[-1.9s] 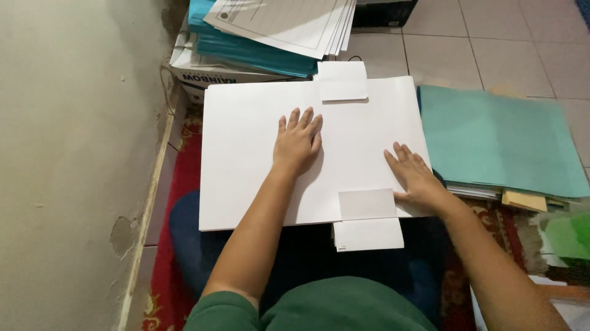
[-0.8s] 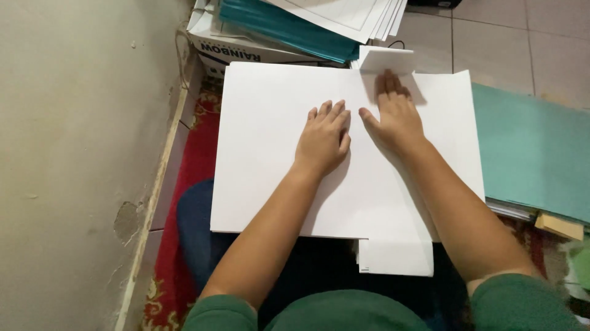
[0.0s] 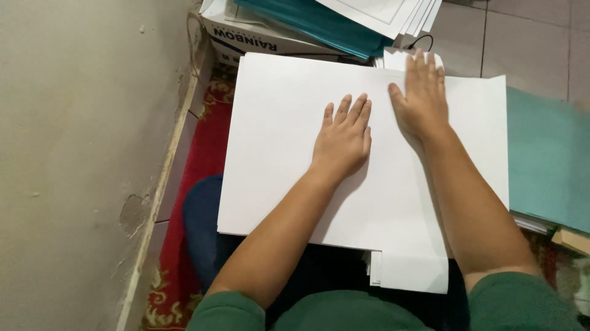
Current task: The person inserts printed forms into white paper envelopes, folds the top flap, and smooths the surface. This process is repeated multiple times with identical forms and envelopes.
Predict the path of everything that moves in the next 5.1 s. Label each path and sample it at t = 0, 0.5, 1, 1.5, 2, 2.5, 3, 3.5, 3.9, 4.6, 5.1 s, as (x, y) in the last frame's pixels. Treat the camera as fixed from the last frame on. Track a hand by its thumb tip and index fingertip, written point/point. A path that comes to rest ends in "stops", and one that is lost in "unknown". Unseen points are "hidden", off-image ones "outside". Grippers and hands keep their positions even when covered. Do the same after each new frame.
printed lined form: (373, 11) (373, 11) (373, 11) (373, 11) (373, 11) outside (356, 95) (459, 212) (455, 201) (444, 198) (439, 199)
left hand: (368, 131)/(368, 101) (375, 140)/(371, 113) (384, 142)/(375, 113) (377, 91)/(368, 63) (341, 102)/(339, 68) (328, 103)/(318, 67) (335, 106)/(321, 86) (391, 173)/(392, 138) (369, 180)/(365, 136) (363, 184)/(363, 137) (364, 183)/(362, 139)
right hand: (391, 83)/(409, 53) (435, 190)/(464, 165) (434, 193)/(464, 169) (437, 192)/(466, 169) (349, 223)/(349, 174) (383, 21)/(386, 25) (379, 172)/(372, 161) (475, 225)/(492, 190) (476, 214)/(495, 180) (472, 212)/(497, 185) (511, 202)/(486, 180)

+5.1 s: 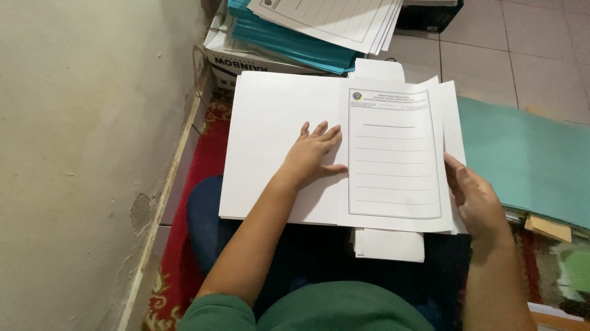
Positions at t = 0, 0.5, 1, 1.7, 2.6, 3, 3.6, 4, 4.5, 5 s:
white paper envelope with flaps: (338, 152) (338, 152) (338, 152) (347, 150) (351, 149) (349, 152) (353, 147) (352, 149) (352, 151) (346, 151)
printed lined form: (394, 154) (367, 129) (293, 151) hidden hidden hidden hidden hidden hidden hidden
left hand: (346, 171)/(341, 135) (316, 144)/(320, 115) (356, 131)/(360, 108) (342, 122)/(345, 106) (356, 126)/(349, 104) (357, 126)/(350, 105) (358, 127)/(351, 104) (356, 128)/(350, 105) (355, 127)/(349, 104) (358, 124)/(349, 99)
right hand: (460, 166)/(443, 156) (352, 169)/(344, 150) (335, 192)/(332, 169) (401, 175)/(420, 157) (403, 151)/(414, 118) (387, 246)/(385, 178) (377, 140)/(392, 108) (365, 92)/(383, 72) (356, 72)/(367, 93) (418, 113)/(433, 90)

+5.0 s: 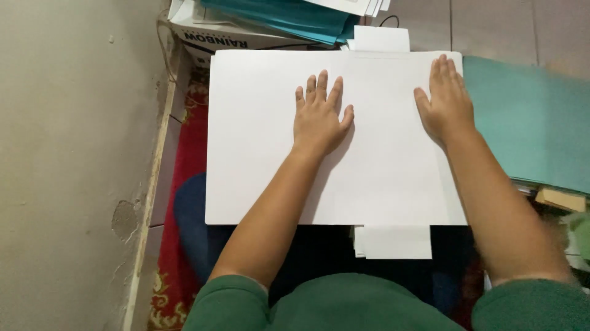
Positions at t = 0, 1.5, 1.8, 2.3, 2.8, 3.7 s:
printed lined form: (341, 5) outside outside (398, 253) (443, 226) (420, 235)
left hand: (350, 108)/(339, 78) (332, 103)/(332, 84) (325, 84)/(331, 69) (357, 136)/(361, 103) (344, 146)/(341, 116) (344, 148)/(343, 121)
right hand: (420, 89)/(438, 59) outside outside/(356, 1) (463, 181)/(474, 157) (456, 196)/(470, 168) (495, 151)/(439, 145)

